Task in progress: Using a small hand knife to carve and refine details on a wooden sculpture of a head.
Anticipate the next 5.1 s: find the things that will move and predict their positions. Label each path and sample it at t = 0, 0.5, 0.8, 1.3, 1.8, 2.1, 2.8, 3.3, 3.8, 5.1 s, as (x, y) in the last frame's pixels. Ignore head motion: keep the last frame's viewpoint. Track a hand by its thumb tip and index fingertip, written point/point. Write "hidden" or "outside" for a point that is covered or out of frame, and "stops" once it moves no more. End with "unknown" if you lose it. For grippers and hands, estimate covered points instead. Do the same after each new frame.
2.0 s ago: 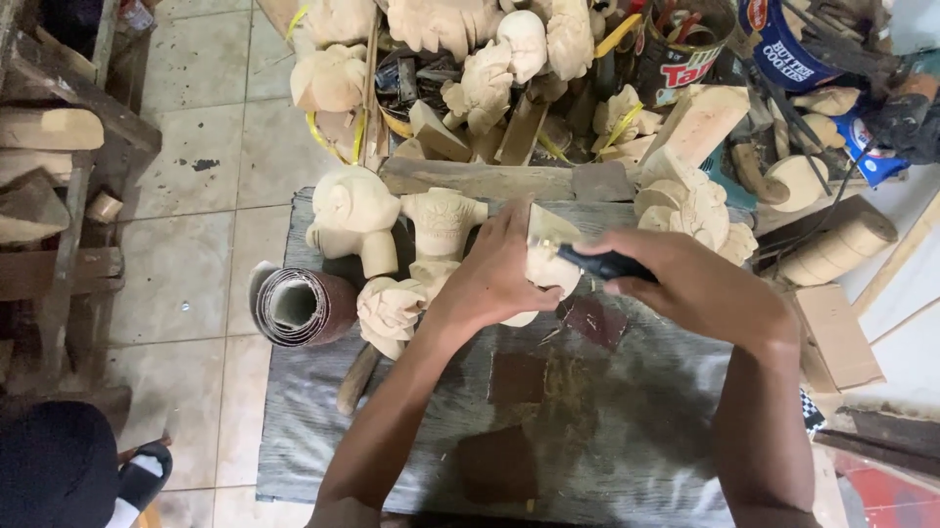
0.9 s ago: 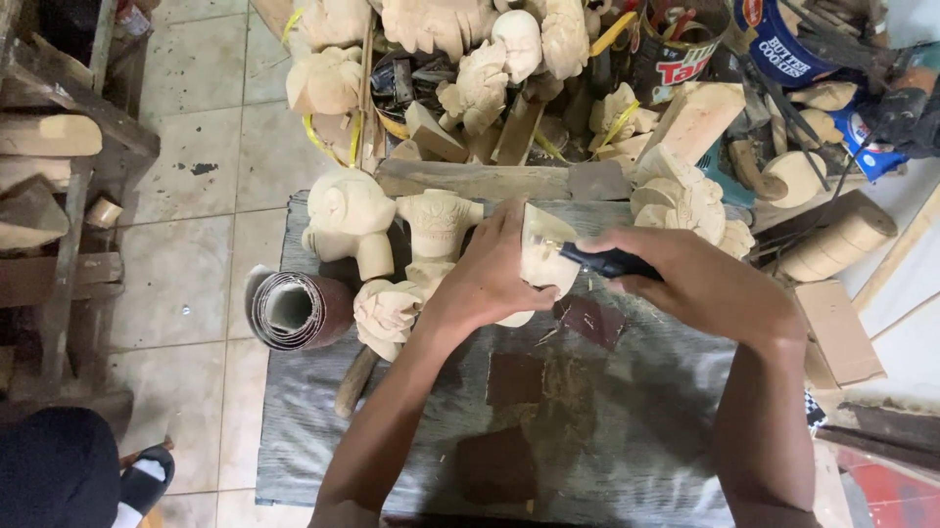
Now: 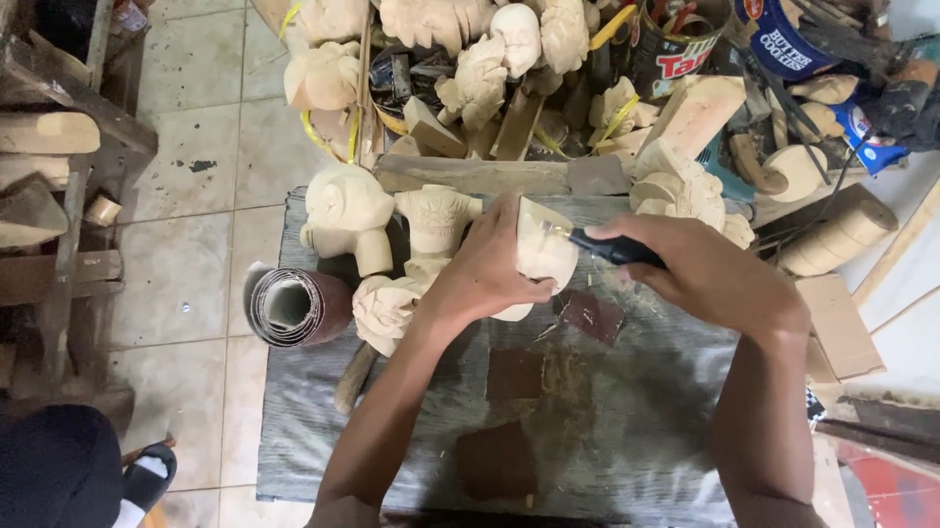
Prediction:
black-handled carving knife: (607, 248) (605, 255) (602, 254) (596, 247) (600, 243) (596, 258) (596, 260) (603, 254) (607, 251) (586, 243)
left hand: (557, 287)/(514, 189) (557, 291)/(513, 189) (558, 289)/(517, 189) (557, 292)/(517, 193) (558, 293)/(520, 189) (558, 290)/(515, 190) (560, 292)/(518, 189) (554, 292)/(522, 188) (552, 269)/(524, 218) (557, 259)/(521, 208)
right hand: (625, 271)/(592, 244) (624, 275)/(585, 253) (623, 273)/(583, 250) (613, 266)/(578, 243) (610, 267)/(583, 238) (612, 281)/(582, 257) (611, 279)/(575, 251) (622, 275)/(588, 245) (621, 277)/(590, 230) (586, 270)/(576, 235)

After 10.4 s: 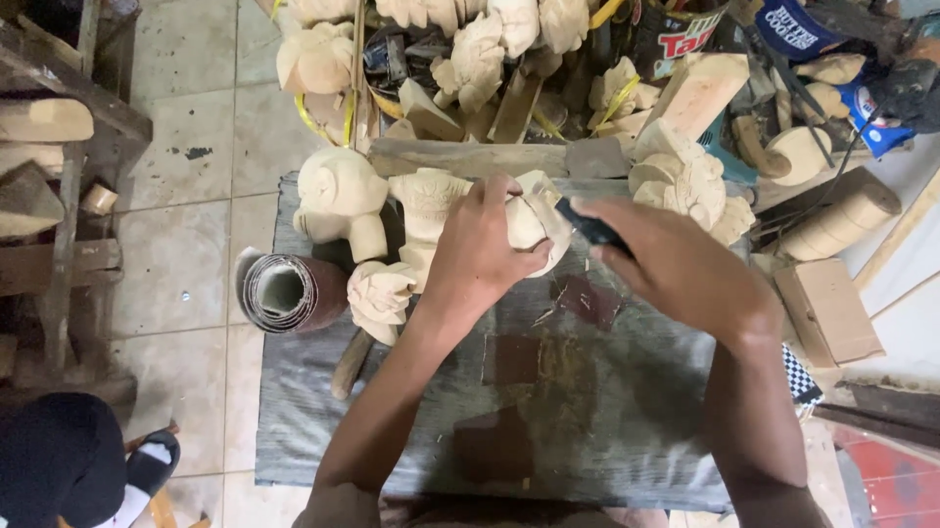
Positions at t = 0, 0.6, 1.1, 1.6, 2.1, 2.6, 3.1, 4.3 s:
black-handled carving knife: (586, 224) (589, 232) (584, 226) (592, 230) (569, 213) (560, 211) (554, 214) (560, 206)
pale wooden head sculpture with blocky top: (535, 223) (533, 223) (534, 222) (531, 223) (520, 219) (517, 212) stops
left hand: (551, 245)/(516, 191) (552, 244)/(518, 190) (553, 244)/(517, 190) (551, 244)/(516, 186) (536, 228)/(499, 183) (534, 217)/(498, 176) (541, 244)/(500, 186) (544, 240)/(498, 180)
right hand: (591, 245)/(569, 206) (595, 253)/(575, 234) (587, 247)/(574, 238) (595, 257)/(583, 215) (577, 237)/(561, 216) (570, 239)/(561, 216) (561, 248)/(548, 238) (561, 260)/(553, 251)

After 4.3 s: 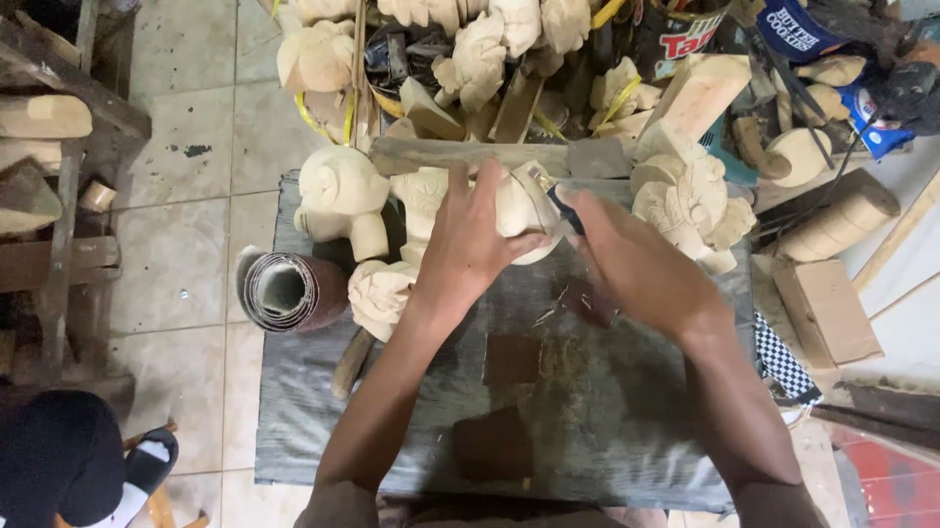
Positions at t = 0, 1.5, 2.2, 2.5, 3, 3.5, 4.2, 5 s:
black-handled carving knife: (562, 208) (566, 213) (567, 216) (565, 214) (571, 217) (603, 193) (598, 219) (611, 212)
pale wooden head sculpture with blocky top: (523, 213) (526, 215) (521, 213) (521, 211) (520, 213) (520, 211) (539, 236) (542, 214)
left hand: (546, 241)/(500, 182) (545, 247)/(506, 187) (544, 238)/(494, 181) (539, 236)/(491, 182) (540, 236)/(492, 182) (533, 235)/(499, 174) (535, 218)/(536, 171) (564, 244)/(535, 162)
right hand: (563, 262)/(554, 253) (571, 241)/(562, 225) (576, 250)/(580, 239) (568, 254)/(557, 232) (573, 245)/(572, 231) (610, 226)/(603, 192) (599, 247)/(585, 200) (607, 238)/(594, 196)

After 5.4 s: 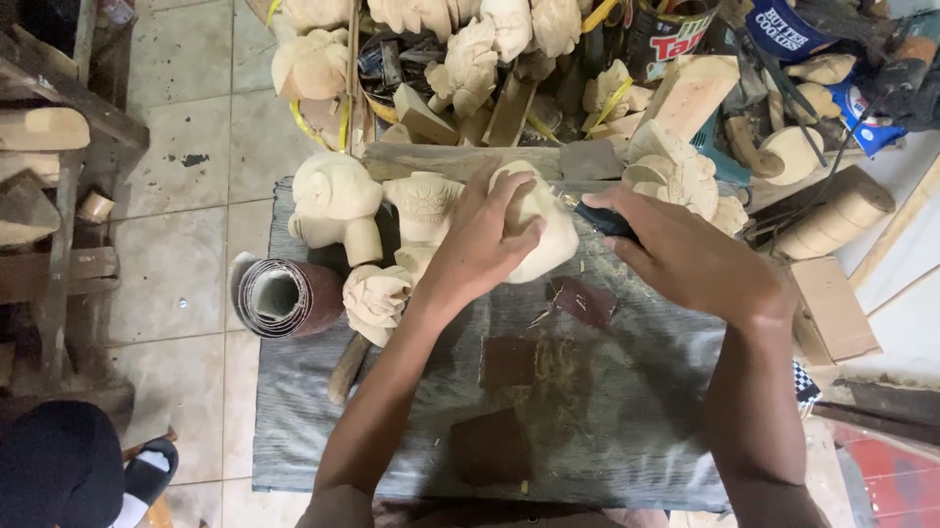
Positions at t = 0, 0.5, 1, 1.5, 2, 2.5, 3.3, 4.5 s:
black-handled carving knife: (599, 217) (582, 212) (586, 223) (580, 216) (578, 220) (570, 220) (587, 227) (613, 210)
left hand: (540, 226)/(534, 183) (561, 265)/(525, 176) (562, 268)/(527, 177) (557, 271)/(525, 170) (563, 265)/(515, 172) (565, 269)/(518, 176) (563, 267)/(516, 171) (541, 287)/(535, 175)
right hand: (603, 245)/(584, 206) (593, 235)/(570, 195) (592, 243)/(573, 206) (591, 237)/(573, 201) (586, 244)/(570, 203) (585, 246)/(566, 209) (599, 250)/(576, 211) (625, 229)/(597, 191)

